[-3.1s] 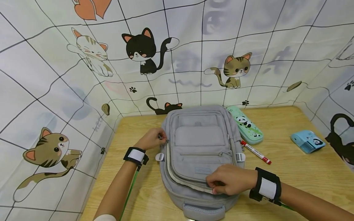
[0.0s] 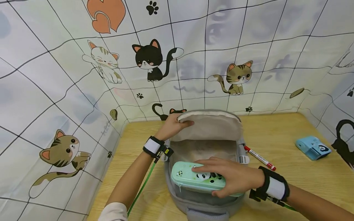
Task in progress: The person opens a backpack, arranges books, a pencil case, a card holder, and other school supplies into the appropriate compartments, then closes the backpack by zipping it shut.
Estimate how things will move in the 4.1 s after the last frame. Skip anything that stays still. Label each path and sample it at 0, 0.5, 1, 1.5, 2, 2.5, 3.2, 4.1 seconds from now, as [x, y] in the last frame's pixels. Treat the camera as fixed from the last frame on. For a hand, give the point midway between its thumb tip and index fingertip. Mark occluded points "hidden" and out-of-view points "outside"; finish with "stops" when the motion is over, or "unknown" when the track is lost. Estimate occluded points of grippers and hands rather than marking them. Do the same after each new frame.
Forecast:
gray backpack: [207, 155] [206, 170] [208, 163] [207, 162] stops
mint green panda pencil case: [204, 178] [200, 154] [208, 142] [209, 145] [203, 142] [206, 141] stops
light blue cartoon card holder: [313, 148] [313, 148] [313, 148] [313, 148] [313, 148] [309, 145] [305, 143] [236, 140]
left hand: [195, 122] [196, 122] [198, 122] [197, 127] [198, 131] [196, 131] [196, 132] [199, 129]
right hand: [207, 180] [203, 159] [210, 143] [217, 151] [205, 143] [268, 134] [301, 142] [227, 146]

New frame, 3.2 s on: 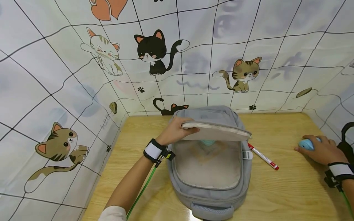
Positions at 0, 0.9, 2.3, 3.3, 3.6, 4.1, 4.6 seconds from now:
gray backpack: [209, 160] [210, 160] [208, 175] [210, 161] stops
light blue cartoon card holder: [309, 144] [245, 143] [188, 148] stops
red and white marker: [263, 157] [263, 157] [263, 157] [263, 157] [263, 157] [261, 152] [277, 143]
right hand: [305, 143] [234, 148] [194, 161] [231, 150] [263, 143] [261, 154] [268, 148]

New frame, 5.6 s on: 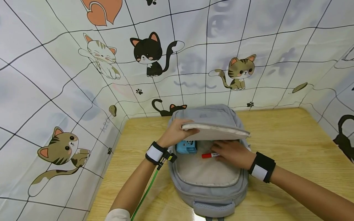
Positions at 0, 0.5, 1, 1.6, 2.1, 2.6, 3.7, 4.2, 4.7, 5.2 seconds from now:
red and white marker: [216, 155] [218, 160] [217, 169] hidden hidden hidden hidden hidden hidden hidden
left hand: [201, 131] [200, 132] [201, 134] [200, 164] [185, 146] [179, 139] [177, 165] [181, 178] [189, 188] [196, 192]
right hand: [216, 156] [220, 161] [213, 157] [207, 121] [195, 124] [177, 130] stops

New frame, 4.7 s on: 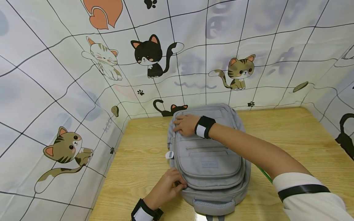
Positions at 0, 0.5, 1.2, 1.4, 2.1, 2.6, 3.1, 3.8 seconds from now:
left hand: [188, 187] [195, 191] [214, 195] [211, 182] [196, 114] [191, 116] [182, 124] [192, 116]
right hand: [178, 131] [178, 131] [178, 132] [179, 131] [217, 168] [220, 165] [230, 155] [238, 160]

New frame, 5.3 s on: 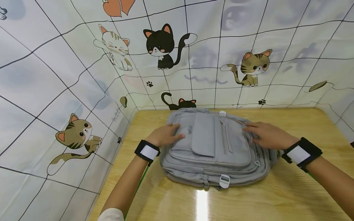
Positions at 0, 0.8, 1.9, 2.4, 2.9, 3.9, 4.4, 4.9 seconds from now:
gray backpack: [215, 147] [219, 148] [217, 148] [220, 151] [221, 152] [220, 152] stops
left hand: [185, 130] [219, 149] [228, 132] [257, 126] [254, 127] [246, 118] [236, 114] [237, 116]
right hand: [249, 139] [263, 147] [255, 122] [260, 125] [260, 135] [258, 140] [258, 139] [250, 129]

